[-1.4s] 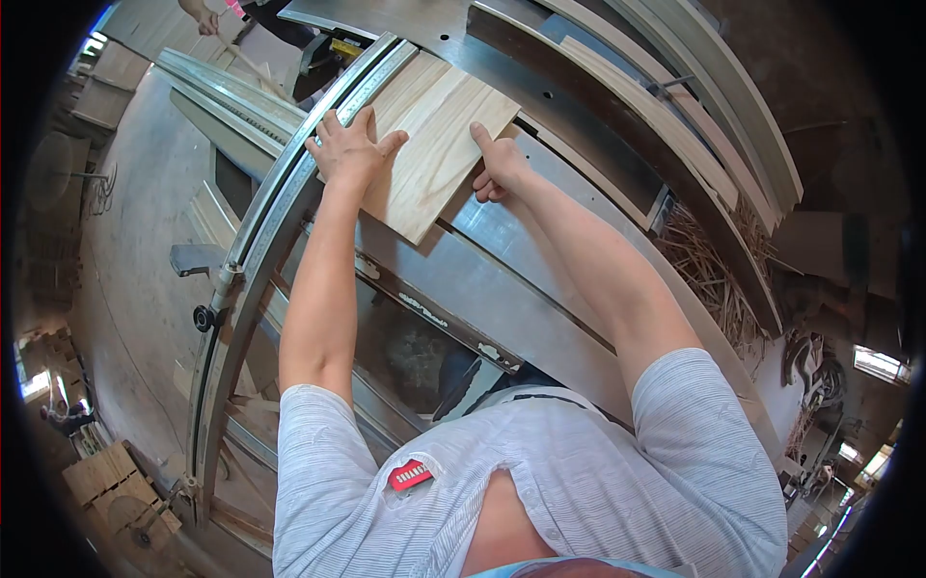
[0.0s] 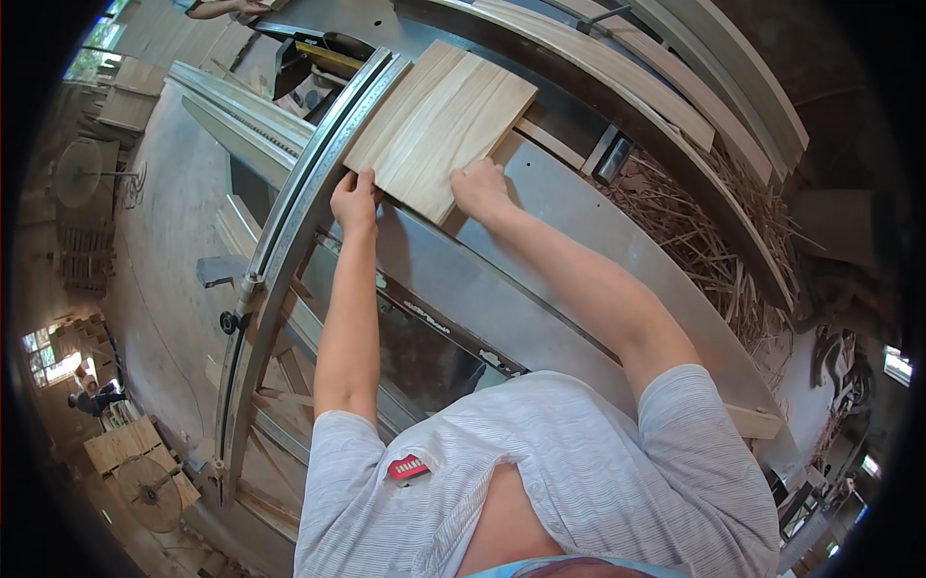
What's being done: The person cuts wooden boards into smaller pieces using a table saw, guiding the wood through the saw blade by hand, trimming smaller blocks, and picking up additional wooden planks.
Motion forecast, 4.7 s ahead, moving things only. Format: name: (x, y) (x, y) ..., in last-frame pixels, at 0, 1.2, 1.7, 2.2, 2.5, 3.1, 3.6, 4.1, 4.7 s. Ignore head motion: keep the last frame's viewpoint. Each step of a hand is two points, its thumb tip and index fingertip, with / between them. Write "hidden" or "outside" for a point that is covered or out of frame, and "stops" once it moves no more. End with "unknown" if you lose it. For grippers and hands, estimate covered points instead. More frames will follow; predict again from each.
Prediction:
wide wooden board: (422, 118) (436, 99) (442, 94) (446, 93) (447, 92) (448, 93) (449, 93) stops
narrow wooden block: (475, 144) (490, 120) (491, 121) (492, 120) (493, 120) (494, 121) (492, 122) (492, 124) (493, 131)
left hand: (368, 166)/(368, 168) (390, 147)/(382, 149) (411, 132)/(381, 101) (422, 123)/(385, 96) unknown
right hand: (457, 170)/(478, 171) (472, 135)/(483, 177) stops

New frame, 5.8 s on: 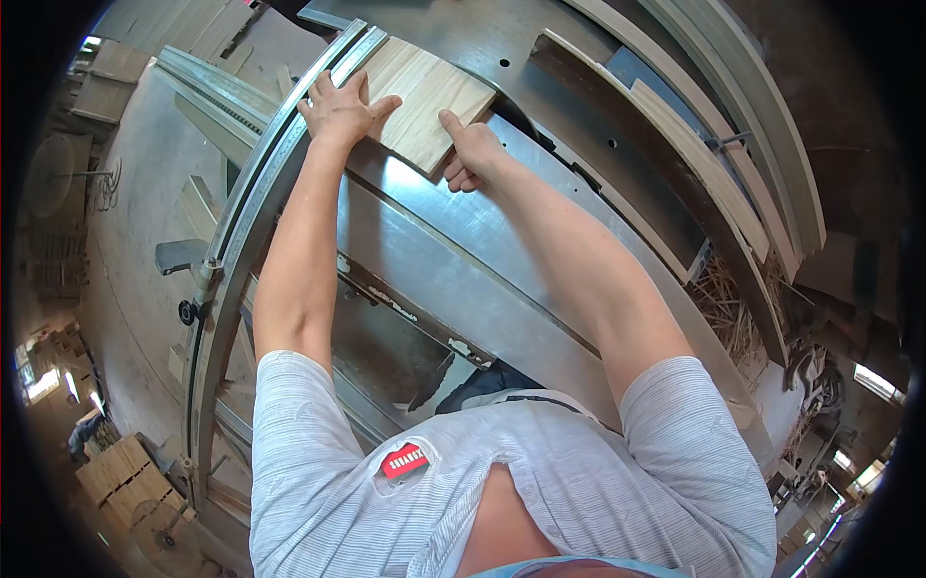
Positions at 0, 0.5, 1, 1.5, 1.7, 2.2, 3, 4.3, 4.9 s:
wide wooden board: (407, 95) (404, 93) (405, 92) (407, 94) (404, 93) (395, 94) (389, 95) (429, 46) (420, 45)
narrow wooden block: (449, 126) (448, 125) (448, 122) (448, 122) (447, 120) (480, 207) (485, 238) stops
metal sliding saw table with crosscut fence: (434, 260) (430, 261) (430, 254) (435, 252) (436, 249) (429, 223) stops
left hand: (399, 100)/(358, 70) (396, 99)/(359, 77) (399, 101)/(359, 76) (397, 102)/(360, 75) (391, 97)/(356, 75) (344, 100)/(322, 106) (353, 110)/(352, 126) (398, 56)/(392, 77) (436, 90)/(428, 71)
right hand: (446, 111)/(452, 158) (442, 109)/(452, 161) (442, 109)/(452, 158) (442, 107)/(451, 160) (440, 110)/(453, 163) (481, 196)/(485, 250) (402, 110)/(373, 88) (465, 65)/(418, 35) (471, 55)/(427, 27)

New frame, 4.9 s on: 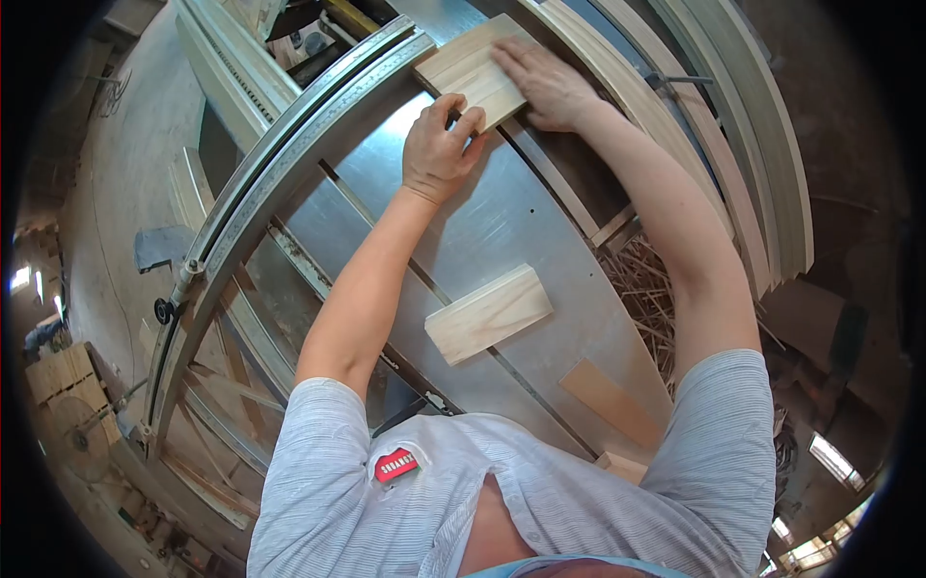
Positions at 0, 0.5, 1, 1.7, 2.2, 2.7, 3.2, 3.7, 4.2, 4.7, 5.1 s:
wide wooden board: (477, 72) (477, 74) (480, 72) (485, 73) (480, 76) (469, 76) (462, 93) (459, 94) (458, 93) (646, 287) hidden
metal sliding saw table with crosscut fence: (446, 267) (447, 264) (450, 263) (448, 264) (448, 268) (443, 265) (441, 260) (442, 260) (445, 263) (438, 286) (438, 286)
left hand: (481, 136)/(480, 113) (481, 137)/(480, 116) (485, 136)/(476, 115) (487, 139)/(478, 121) (484, 138)/(479, 119) (486, 140)/(478, 122) (484, 145)/(477, 119) (484, 148)/(477, 119) (478, 131)/(454, 91) (612, 290)/(626, 251) (434, 319)/(413, 298)
right hand: (531, 98)/(493, 50) (530, 71)/(503, 41) (528, 73)/(503, 43) (537, 76)/(505, 43) (540, 80)/(505, 44) (518, 53)/(489, 23) outside (623, 259)/(617, 236) (575, 341)/(573, 325) (513, 382)/(509, 371) (493, 335)/(488, 341)

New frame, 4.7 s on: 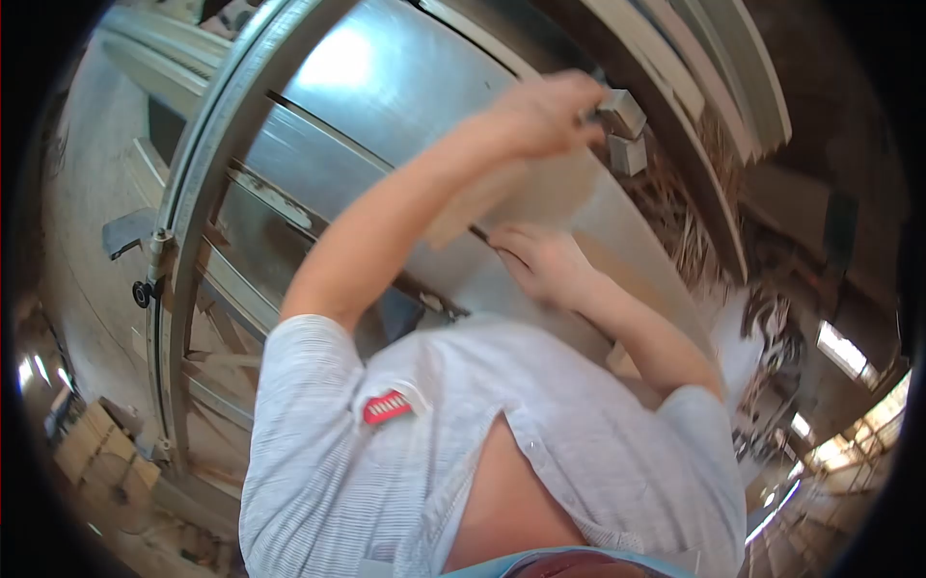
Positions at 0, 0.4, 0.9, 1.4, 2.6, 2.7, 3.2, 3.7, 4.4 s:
narrow wooden block: (472, 205) (467, 190) (415, 95) (354, 12) outside outside outside outside outside
left hand: (588, 134)/(593, 96) (410, 205)/(385, 194) (378, 126)/(371, 142) (320, 43)/(319, 58) outside/(368, 0) outside outside outside/(372, 2) outside
right hand: (508, 252)/(501, 242) (476, 211)/(473, 225) (424, 95)/(427, 123) (357, 9)/(367, 34) outside outside outside outside (492, 20)/(472, 1)

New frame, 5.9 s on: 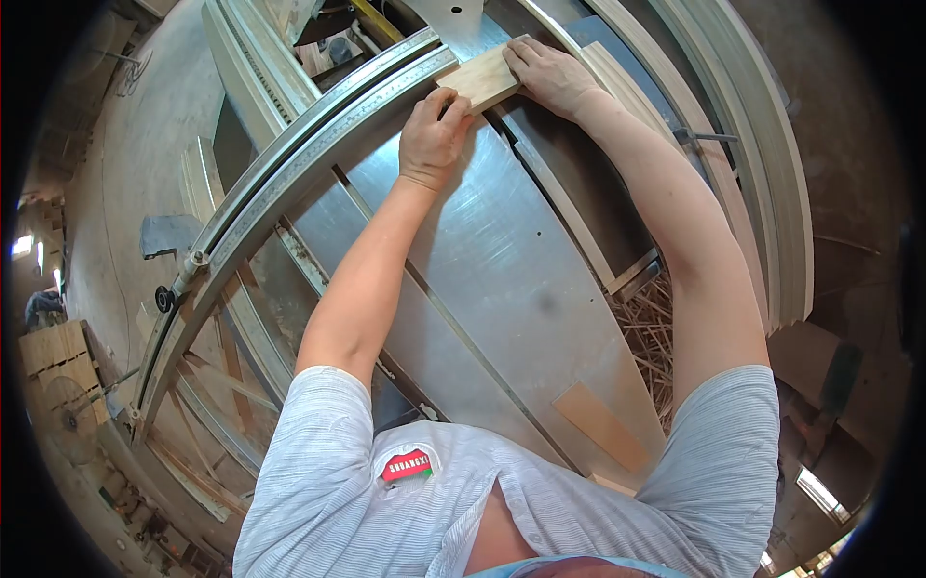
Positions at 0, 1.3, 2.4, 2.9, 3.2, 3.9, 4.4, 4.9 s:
narrow wooden block: (485, 77) (481, 79) (472, 180) (550, 325) (688, 404) hidden hidden hidden
metal sliding saw table with crosscut fence: (441, 286) (429, 285) (454, 302) stops
left hand: (468, 118)/(467, 103) (470, 120)/(467, 107) (480, 209)/(472, 186) (550, 344)/(557, 315) (657, 416)/(681, 372) (552, 407)/(571, 387) (555, 411)/(573, 391) (560, 416)/(578, 396)
right hand: (520, 81)/(507, 47) (518, 78)/(505, 44) (697, 242)/(688, 225) (580, 416)/(573, 402) (569, 457)/(563, 442) (570, 468)/(565, 454) (606, 451)/(604, 438) (692, 412)/(689, 398)

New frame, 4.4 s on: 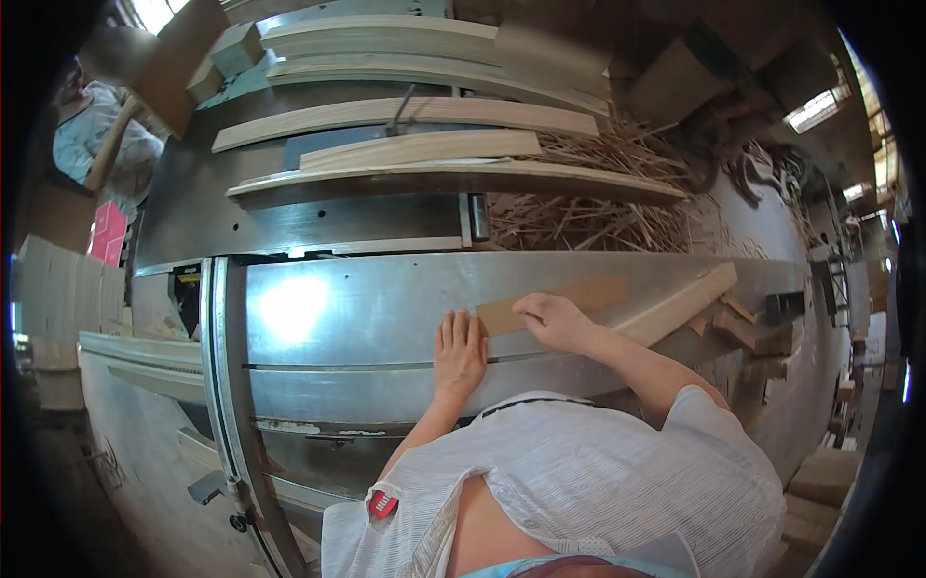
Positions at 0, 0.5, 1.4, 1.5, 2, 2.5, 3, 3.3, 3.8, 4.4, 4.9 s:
long pale wooden plank: (427, 32) (427, 32) (427, 32) (427, 32) (418, 39) (412, 34) (416, 31) (395, 59) (309, 138) (337, 260) (326, 405)
left hand: (483, 339)/(473, 316) (490, 338)/(479, 315) (487, 343)/(478, 320) (487, 344)/(478, 321) (488, 345)/(479, 320) (488, 345)/(480, 318) (488, 343)/(479, 318) (480, 327)/(465, 304) (384, 204)/(397, 210) (423, 466)/(400, 440) outside
right hand: (528, 317)/(519, 312) (547, 222)/(541, 219) (567, 87)/(569, 99) (563, 73)/(567, 88) (540, 60)/(547, 72) (543, 61)/(552, 72) (549, 60)/(544, 66) (513, 97)/(509, 104) (422, 258)/(410, 250) (314, 189)/(300, 215) (320, 457)/(323, 443)

